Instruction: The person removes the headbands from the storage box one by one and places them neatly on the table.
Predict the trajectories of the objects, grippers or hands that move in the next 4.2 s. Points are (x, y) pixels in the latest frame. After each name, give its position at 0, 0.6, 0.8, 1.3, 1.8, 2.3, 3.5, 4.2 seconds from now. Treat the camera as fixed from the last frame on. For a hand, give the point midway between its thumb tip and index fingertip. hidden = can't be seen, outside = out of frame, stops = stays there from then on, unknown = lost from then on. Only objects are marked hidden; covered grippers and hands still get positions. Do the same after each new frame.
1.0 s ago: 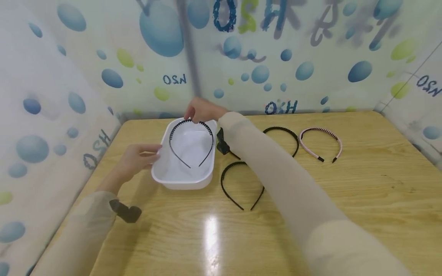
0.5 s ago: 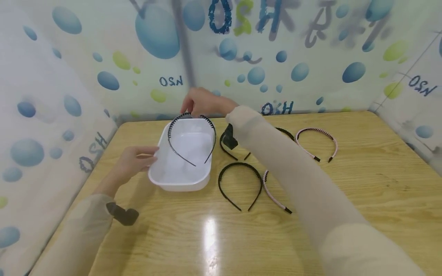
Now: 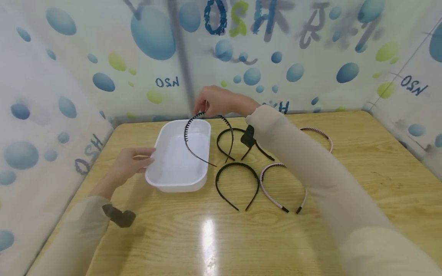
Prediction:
black toothed headband: (209, 137) (246, 137) (258, 139) (286, 146) (312, 158) (328, 168) (334, 184) hidden
right hand: (196, 113) (235, 114) (248, 117) (276, 124) (300, 135) (317, 145) (320, 162) unknown

